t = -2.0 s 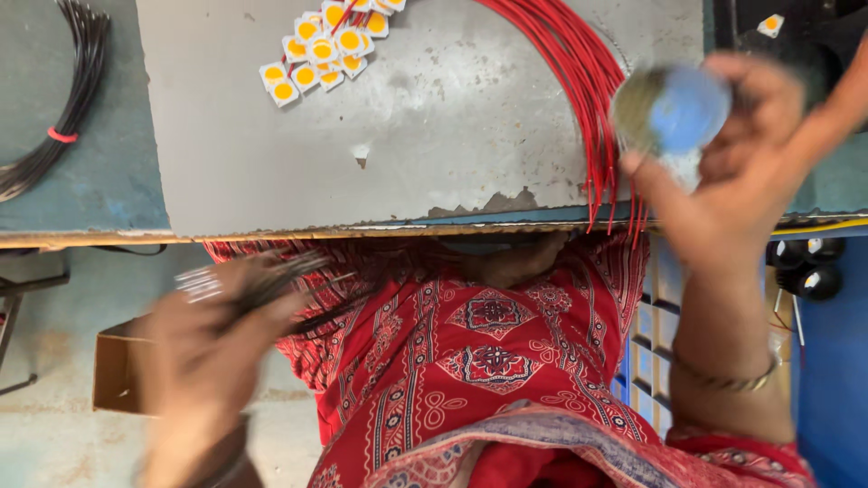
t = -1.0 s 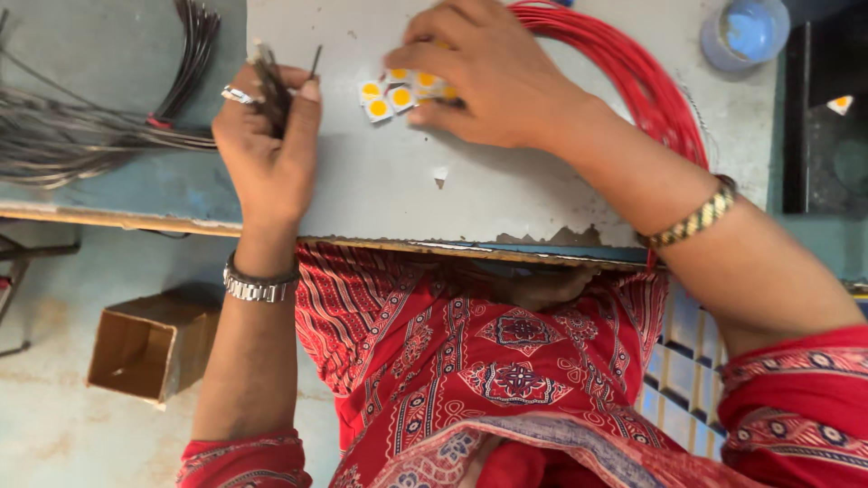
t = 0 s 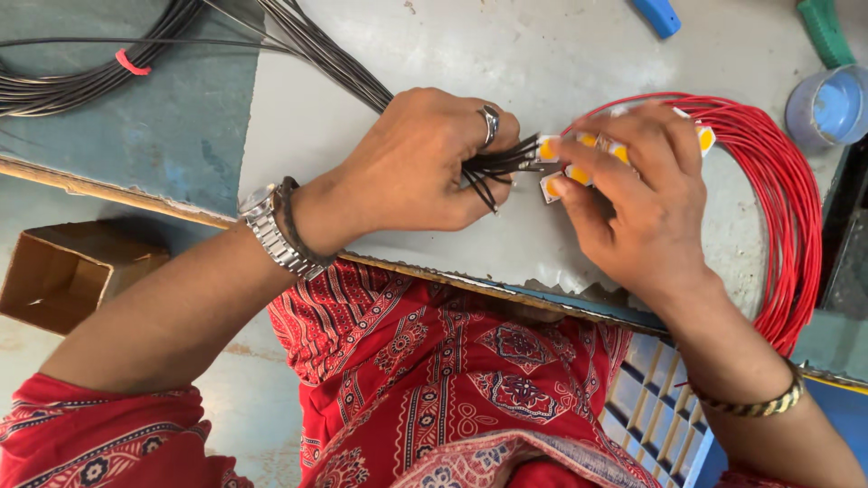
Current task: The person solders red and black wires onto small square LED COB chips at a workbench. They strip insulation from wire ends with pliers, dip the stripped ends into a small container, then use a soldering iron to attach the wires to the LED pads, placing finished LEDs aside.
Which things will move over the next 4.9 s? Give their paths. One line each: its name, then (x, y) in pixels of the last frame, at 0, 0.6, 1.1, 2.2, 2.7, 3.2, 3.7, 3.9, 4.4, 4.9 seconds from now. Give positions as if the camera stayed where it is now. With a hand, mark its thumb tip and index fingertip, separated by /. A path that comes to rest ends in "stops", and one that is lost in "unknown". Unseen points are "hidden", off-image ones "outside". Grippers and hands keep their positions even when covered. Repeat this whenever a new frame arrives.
bunch of loose black wires: (393, 108) (410, 116) (417, 104) (429, 121) stops
bunch of LED chips with red wires: (604, 152) (587, 177) (606, 179) (650, 185) stops
yellow and blue soldering iron: hidden hidden hidden outside outside (778, 247) (756, 235) (751, 232) (774, 241) (742, 239)
square LED chip with red wire: hidden hidden hidden (556, 185) (569, 185) (572, 175) stops
left hand: (497, 187)/(490, 157) (526, 192)/(532, 162) (533, 184)/(536, 156) (525, 200)/(520, 184) (532, 204)/(557, 172) (530, 201)/(554, 173) (530, 198)/(534, 174) stops
right hand: (561, 178)/(559, 151) (564, 176)/(580, 160) (564, 197)/(572, 182) outside outside (825, 250)/(810, 243) (803, 221)/(788, 223) (792, 222)/(786, 221) (823, 230)/(801, 227) (781, 228)/(775, 230)

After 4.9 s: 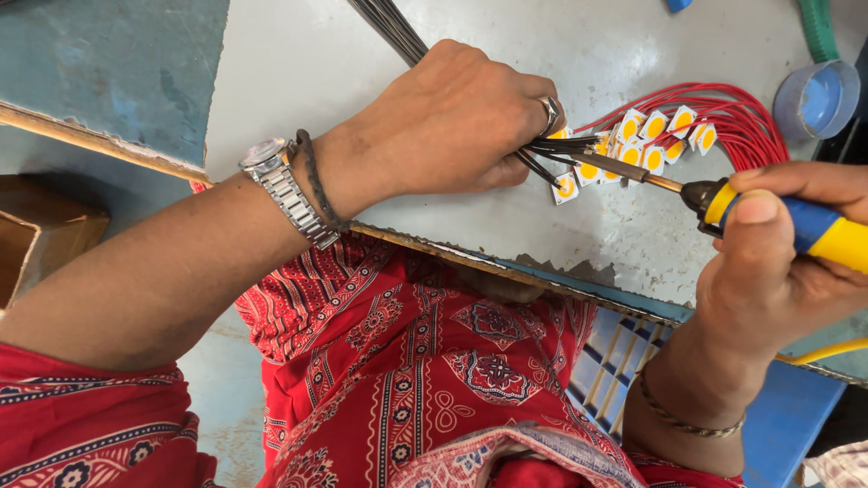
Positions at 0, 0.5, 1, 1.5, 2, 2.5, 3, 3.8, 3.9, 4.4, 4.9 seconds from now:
bunch of loose black wires: (419, 58) (418, 59) (413, 53) (379, 14) (413, 75) (416, 68) stops
yellow and blue soldering iron: (720, 205) (728, 210) (827, 205) (646, 157) (662, 131) (664, 130) (664, 127) (766, 305) (736, 283) (712, 238) (718, 228)
square LED chip with red wire: (557, 136) (557, 135) (559, 117) (565, 82) stops
square LED chip with red wire: (564, 188) (564, 188) (564, 188) (562, 189) (553, 162) stops
left hand: (514, 161)/(518, 133) (514, 162)/(516, 131) (518, 142)/(523, 114) (538, 62)/(522, 54) (507, 170)/(528, 135) (510, 169)/(529, 151) (513, 182)/(541, 153) (514, 168)/(535, 148) (514, 171)/(534, 153) (513, 170)/(534, 145) (511, 173)/(534, 142)
right hand: (761, 192)/(751, 198) (772, 202)/(758, 198) (825, 223)/(817, 218) (563, 200)/(617, 187) (546, 177)/(626, 158) (546, 177)/(626, 159) (551, 175)/(625, 154) (802, 335)/(754, 333) (788, 312)/(746, 312) (753, 233)/(750, 225) (764, 226)/(750, 220)

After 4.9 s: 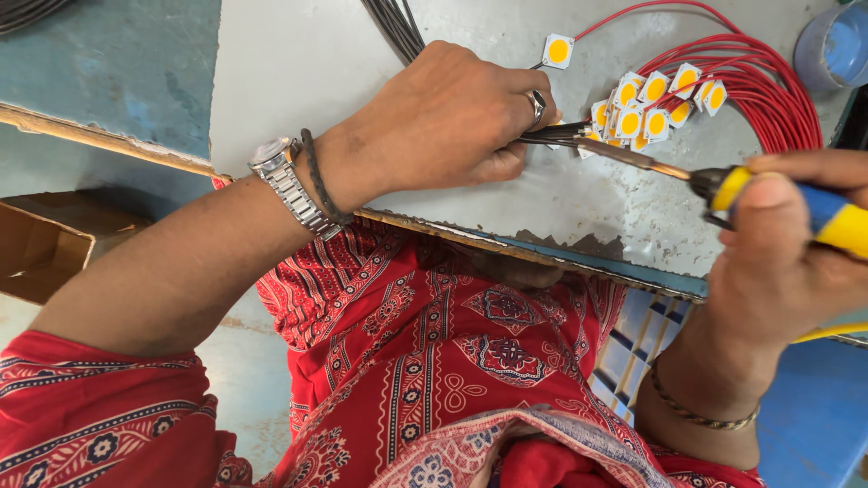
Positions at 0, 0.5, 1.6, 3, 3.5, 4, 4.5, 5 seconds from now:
bunch of loose black wires: (412, 54) (414, 55) (372, 17) (432, 70) (430, 75) stops
bunch of LED chips with red wires: (647, 108) (647, 108) (659, 118) (681, 118) (644, 128) stops
yellow and blue soldering iron: (730, 190) (721, 187) (641, 100) (686, 79) (834, 194) (718, 246) (703, 236) (695, 225)
square LED chip with red wire: (553, 136) (552, 137) (558, 47) (552, 84) stops
square LED chip with red wire: hidden hidden (590, 145) (567, 153) stops
left hand: (511, 149)/(532, 116) (510, 147)/(532, 114) (522, 58)/(487, 47) (526, 173)/(558, 138) (524, 168)/(553, 138) (526, 159)/(549, 135) (526, 159)/(529, 141) (524, 156)/(528, 141)
right hand: (778, 183)/(765, 180) (764, 177)/(754, 178) (585, 154)/(599, 133) (571, 158)/(656, 110) (769, 273)/(772, 245) (767, 278)/(752, 260) (746, 245)/(745, 237) (734, 233)/(741, 222)

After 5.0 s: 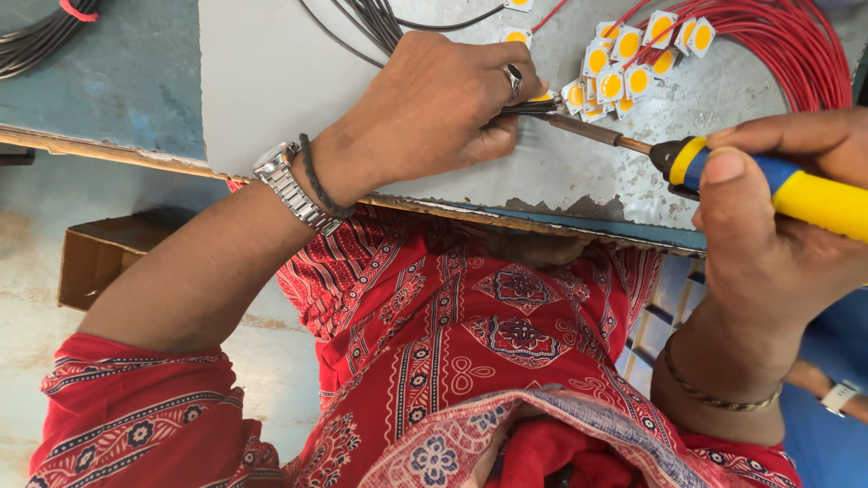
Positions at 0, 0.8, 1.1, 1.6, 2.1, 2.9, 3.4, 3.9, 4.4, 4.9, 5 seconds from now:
bunch of loose black wires: (391, 45) (391, 45) (391, 43) (391, 44) (371, 27) (344, 7) (348, 21) (380, 49) stops
bunch of LED chips with red wires: (627, 68) (627, 68) (627, 68) (627, 68) (627, 68) (621, 50) (643, 37) (653, 44) (633, 53) stops
yellow and blue soldering iron: (688, 163) (705, 161) (694, 156) (722, 163) (804, 145) outside outside outside (698, 44) (771, 175) (748, 168)
square LED chip with red wire: (542, 100) (543, 98) (542, 98) (544, 99) (543, 58) (537, 35) stops
square LED chip with red wire: hidden hidden hidden hidden hidden (568, 75) (536, 78) (534, 96) (540, 104) (543, 101) (543, 97)
left hand: (502, 115)/(505, 99) (506, 115)/(507, 96) (503, 118)/(519, 93) (507, 119)/(511, 97) (492, 80)/(501, 55) (507, 53)/(502, 32) (491, 85)/(485, 67) (492, 137)/(495, 109) (494, 127)/(503, 98) (497, 122)/(522, 91) (499, 122)/(524, 90)
right hand: (727, 165)/(739, 153) (757, 152)/(758, 151) (741, 148)/(750, 148) (780, 148)/(776, 152) outside/(827, 168) (566, 90)/(574, 39) (531, 85)/(574, 26) (550, 108)/(606, 48) (635, 127)/(688, 76) (836, 210)/(806, 196) (819, 180)/(794, 167)

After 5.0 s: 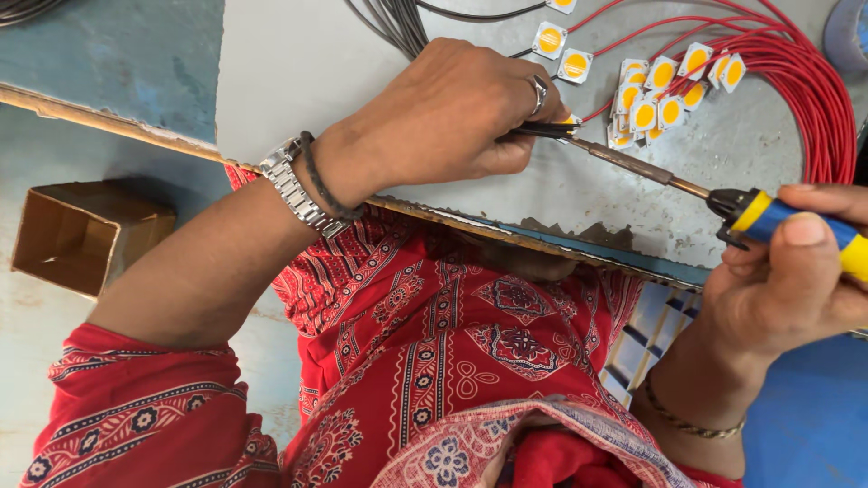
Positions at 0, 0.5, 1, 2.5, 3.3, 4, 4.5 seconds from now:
bunch of loose black wires: (414, 49) (416, 50) (417, 52) (417, 58) (390, 38) (382, 40) (399, 69)
bunch of LED chips with red wires: (665, 95) (665, 95) (665, 95) (665, 95) (660, 100) (660, 95) (621, 179)
yellow and blue soldering iron: (751, 214) (745, 193) (726, 202) (702, 207) (775, 53) (800, 29) (711, 99)
square LED chip with red wire: (575, 65) (575, 65) (575, 65) (575, 65) (575, 65) (575, 65) (579, 4)
square LED chip with red wire: (567, 123) (567, 121) (565, 124) (565, 125) (561, 87) (569, 89) (569, 89)
left hand: (520, 141)/(549, 113) (522, 139)/(543, 110) (520, 144)/(519, 118) (521, 140)/(510, 131) (521, 105)/(531, 75) (533, 98)/(534, 75) (532, 107)/(543, 79)
right hand: (819, 235)/(795, 219) (807, 196)/(776, 194) (787, 209)/(779, 197) (739, 224)/(750, 216) (667, 135)/(730, 101) (660, 135)/(746, 67) (565, 205)/(653, 139)

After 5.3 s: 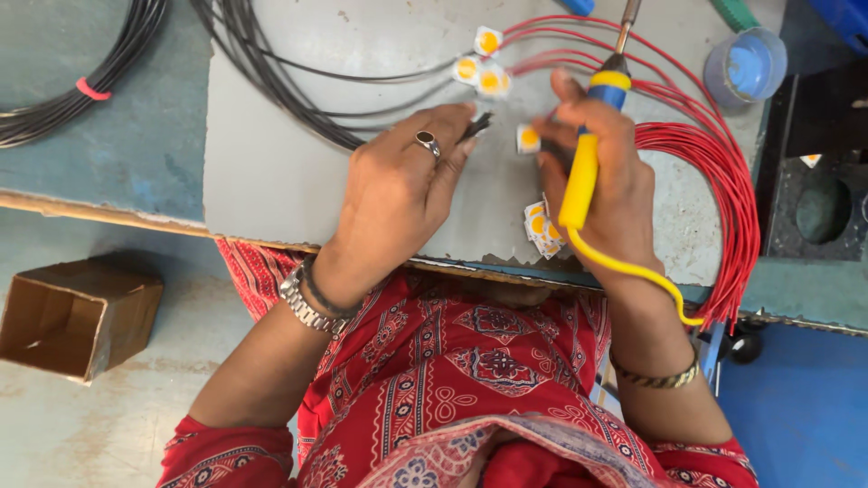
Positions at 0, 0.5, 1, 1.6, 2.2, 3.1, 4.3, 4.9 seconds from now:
bunch of loose black wires: (346, 140) (364, 168) (358, 178) (366, 184) (377, 198) (378, 205) (329, 170) (316, 157)
yellow and blue soldering iron: (610, 83) (580, 148) (577, 163) (623, 196) (767, 288) (640, 261) (659, 168) (604, 156)
square LED chip with red wire: (488, 81) (484, 162) (484, 162) (484, 162) (484, 162) (484, 162) (458, 127) (461, 117)
square LED chip with red wire: (500, 85) (475, 181) (475, 181) (475, 181) (475, 181) (475, 181) (446, 136) (453, 131)
square LED chip with red wire: (529, 137) (498, 202) (502, 208) (500, 212) (498, 207) (497, 208) (473, 155) (480, 137)
left hand: (469, 143)/(469, 114) (466, 220)/(465, 200) (461, 242)/(464, 211) (463, 242)/(466, 217) (466, 243)/(465, 230) (466, 250)/(462, 236) (441, 198)/(441, 171) (437, 180)/(436, 159)
right hand: (543, 151)/(572, 113) (504, 216)/(549, 180) (505, 224)/(546, 189) (563, 239)/(594, 210) (776, 310)/(788, 302) (677, 256)/(676, 250) (617, 222)/(621, 195) (545, 227)/(564, 186)

